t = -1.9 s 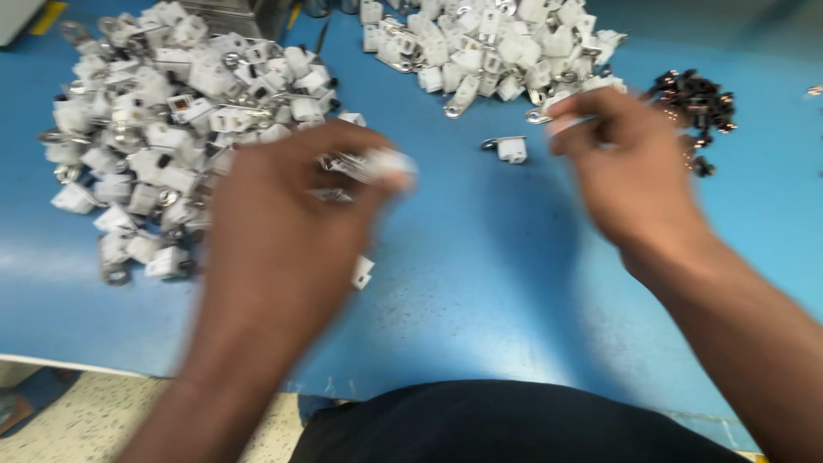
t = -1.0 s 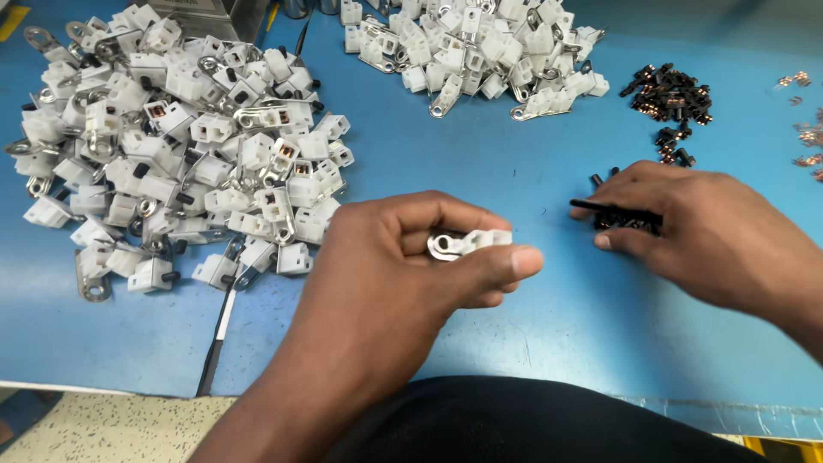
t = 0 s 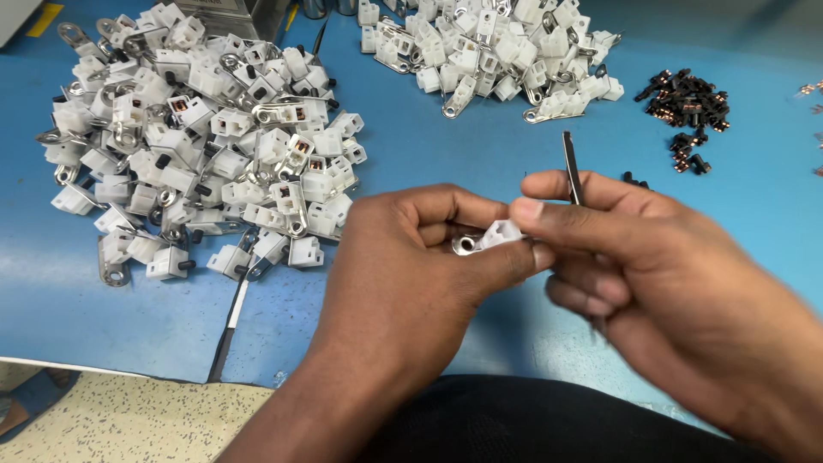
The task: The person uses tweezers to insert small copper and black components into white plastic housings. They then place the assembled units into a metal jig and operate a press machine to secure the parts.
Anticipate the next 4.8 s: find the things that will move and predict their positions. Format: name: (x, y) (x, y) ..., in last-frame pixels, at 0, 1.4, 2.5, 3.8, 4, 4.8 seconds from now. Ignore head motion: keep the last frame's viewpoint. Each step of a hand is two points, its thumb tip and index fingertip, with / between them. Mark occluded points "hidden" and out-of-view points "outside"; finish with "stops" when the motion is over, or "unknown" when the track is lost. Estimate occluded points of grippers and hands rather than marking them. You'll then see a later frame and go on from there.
dark metal tweezers: (576, 193) (576, 156) (655, 145) (612, 146) (599, 182) (502, 159)
white housing with metal tab: hidden (518, 148) (482, 266) (517, 268) (400, 191) (196, 112)
left hand: (540, 249)/(520, 240) (398, 193)/(384, 129) (517, 286)/(512, 263) (555, 285)/(530, 267) (429, 217)/(426, 183) (485, 238)/(452, 180)
right hand: (553, 195)/(533, 192) (549, 168)/(548, 174) (602, 175)/(590, 178) (578, 160)/(566, 143) (586, 91)/(577, 85) (471, 193)/(470, 180)

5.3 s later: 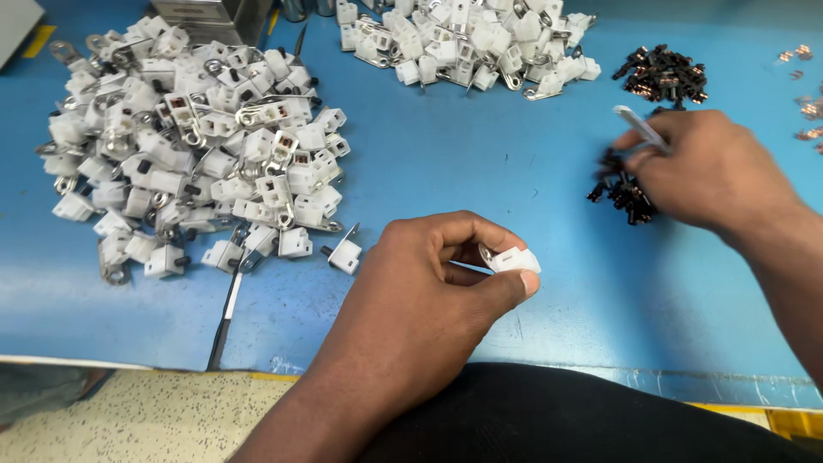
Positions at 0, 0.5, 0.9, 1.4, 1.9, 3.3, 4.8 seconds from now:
dark metal tweezers: (646, 132) (540, 133) (489, 109) (490, 154) (495, 135) (530, 200) (542, 161)
white housing with metal tab: (512, 261) (485, 305) (413, 293) (367, 228) (384, 209) (433, 226) (459, 176)
small black and copper component: hidden (453, 155) (436, 169) (406, 195) (435, 196) (459, 211) (480, 156)
left hand: (532, 280)/(523, 269) (512, 328)/(491, 309) (439, 305)/(437, 291) (371, 244)/(384, 230) (400, 224)/(398, 205) (466, 236)/(446, 231) (484, 175)/(469, 175)
right hand: (645, 167)/(622, 155) (524, 173)/(523, 156) (471, 153)/(478, 137) (432, 198)/(444, 176) (440, 163)/(447, 153) (488, 218)/(468, 197) (513, 130)/(493, 158)

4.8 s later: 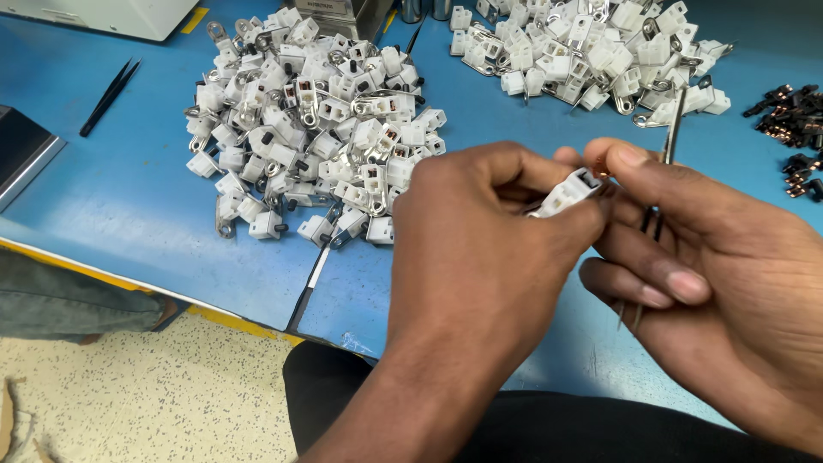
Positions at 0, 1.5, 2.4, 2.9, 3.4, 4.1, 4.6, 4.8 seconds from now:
dark metal tweezers: (660, 193) (635, 164) (721, 174) (745, 155) (710, 187) (618, 266) (650, 284) (699, 267)
white housing with metal tab: (567, 194) (531, 221) (569, 233) (601, 246) (576, 251) hidden hidden hidden
small black and copper component: (594, 177) hidden (595, 224) (625, 239) hidden hidden hidden hidden
left hand: (599, 197)/(576, 194) (557, 230)/(539, 215) (610, 250)/(589, 237) (651, 256)/(622, 251) (600, 259)/(586, 235) (544, 105)/(516, 54) (544, 175)/(538, 123) (562, 166)/(550, 142)
right hand: (633, 155)/(601, 181) (580, 202)/(581, 219) (759, 104)/(702, 96) outside/(683, 36) (735, 107)/(663, 113) (580, 288)/(593, 264) (587, 302)/(601, 289) (606, 267)/(607, 258)

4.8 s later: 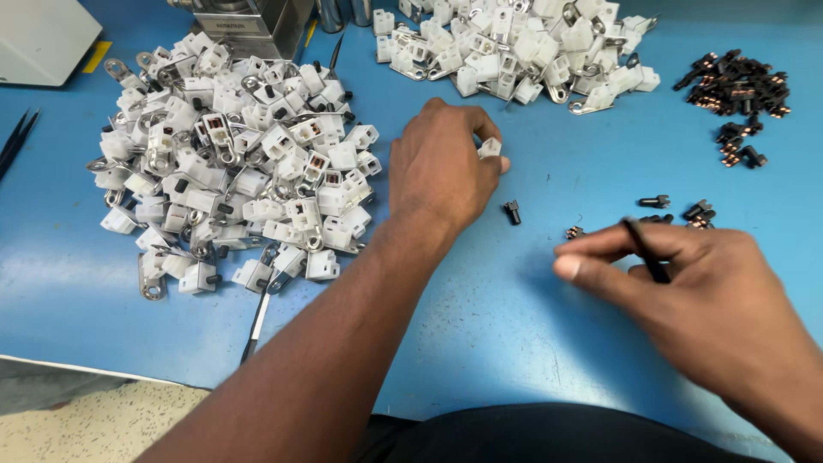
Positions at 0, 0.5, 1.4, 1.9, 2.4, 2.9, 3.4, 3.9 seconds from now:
dark metal tweezers: (648, 253) (764, 184) (689, 235) (708, 179) (661, 165) (604, 158) (540, 259) (612, 198)
white housing with metal tab: (489, 150) (560, 245) (525, 249) (536, 249) (543, 256) (374, 190) hidden hidden
small black and copper component: hidden (607, 202) (573, 225) (555, 238) hidden hidden hidden hidden
small black and copper component: (512, 212) (512, 212) (512, 212) (512, 212) (512, 212) (512, 212) (524, 220) (537, 227)
left hand: (506, 164)/(491, 141) (602, 246)/(563, 218) (566, 243)/(551, 225) (572, 267)/(552, 257) (590, 263)/(558, 234) (384, 212)/(391, 174) (393, 66)/(382, 45) (436, 140)/(429, 115)
right hand: (560, 265)/(561, 254) (622, 172)/(647, 179) (585, 232)/(585, 227) (751, 82)/(720, 64) (738, 79)/(652, 94) (574, 156)/(566, 154) (524, 280)/(519, 265) (544, 214)/(538, 207)

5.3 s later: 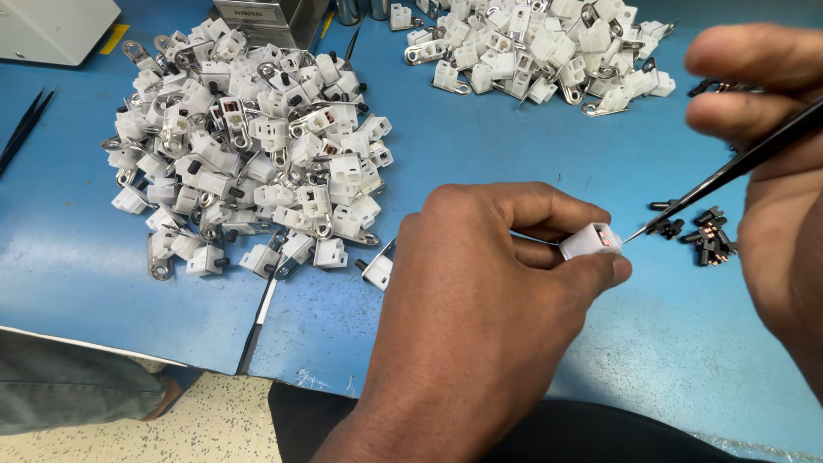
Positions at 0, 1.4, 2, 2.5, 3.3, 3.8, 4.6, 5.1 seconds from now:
dark metal tweezers: (733, 170) (528, 117) (655, 200) (670, 257) (680, 208) (566, 47) (639, 33) (717, 216)
white housing with metal tab: hidden (462, 164) (525, 269) (525, 265) (556, 261) (279, 115) hidden hidden
left hand: (628, 254)/(609, 232) (406, 177)/(373, 88) (564, 298)/(553, 270) (573, 289)/(566, 277) (593, 287)/(591, 266) (309, 141)/(268, 96) (534, 262)/(525, 248) (539, 309)/(535, 319)
right hand: outside/(745, 110) (478, 163)/(496, 145) (597, 223)/(597, 208) (591, 250)/(570, 241) (592, 120)/(562, 116) (549, 74)/(574, 50) (581, 59)/(601, 56) (660, 241)/(648, 213)

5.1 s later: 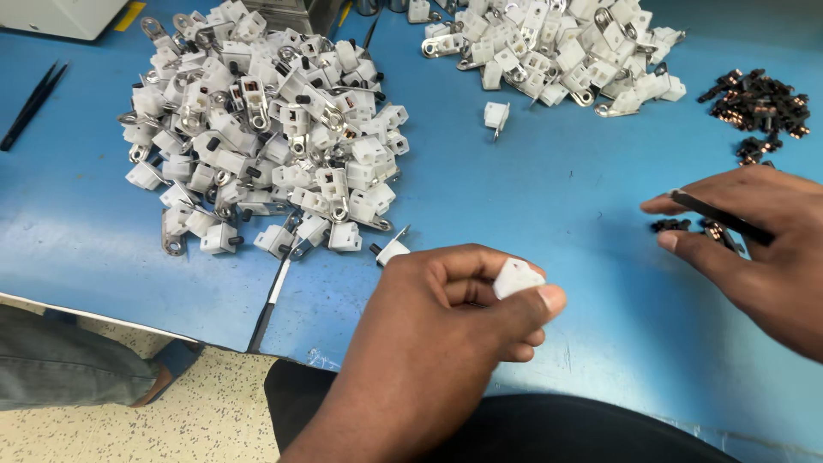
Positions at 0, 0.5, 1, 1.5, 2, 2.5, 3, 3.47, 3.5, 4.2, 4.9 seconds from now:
dark metal tweezers: (723, 219) (717, 118) (704, 142) (708, 185) (500, 101) (708, 194) (665, 181) (692, 213) (695, 214) (687, 178) (591, 72)
white housing with metal tab: (518, 279) (560, 233) (561, 238) (556, 263) (334, 101) hidden hidden hidden hidden hidden hidden
white housing with metal tab: (496, 117) (496, 117) (496, 117) (496, 117) (492, 121) (553, 344) (538, 298) (554, 259) (554, 258) (562, 262) hidden
small black and copper component: hidden (587, 200) (567, 231) hidden hidden hidden hidden hidden hidden hidden hidden
left hand: (553, 297)/(546, 309) (598, 250)/(576, 268) (591, 256)/(575, 251) (599, 264)/(566, 248) (354, 106)/(308, 98) (578, 303)/(553, 325) (605, 320)/(551, 290) (612, 281)/(582, 295) (617, 274)/(590, 289) (597, 298)/(562, 291) (378, 112)/(317, 31)
right hand: (666, 242)/(655, 214) (601, 172)/(610, 179) (691, 99)/(644, 87) (597, 190)/(599, 179) (483, 136)/(507, 119) (657, 205)/(675, 216) (639, 216)/(652, 208) (609, 253)/(592, 235) (611, 259)/(591, 243) (685, 146)/(633, 141) (546, 91)/(548, 83)

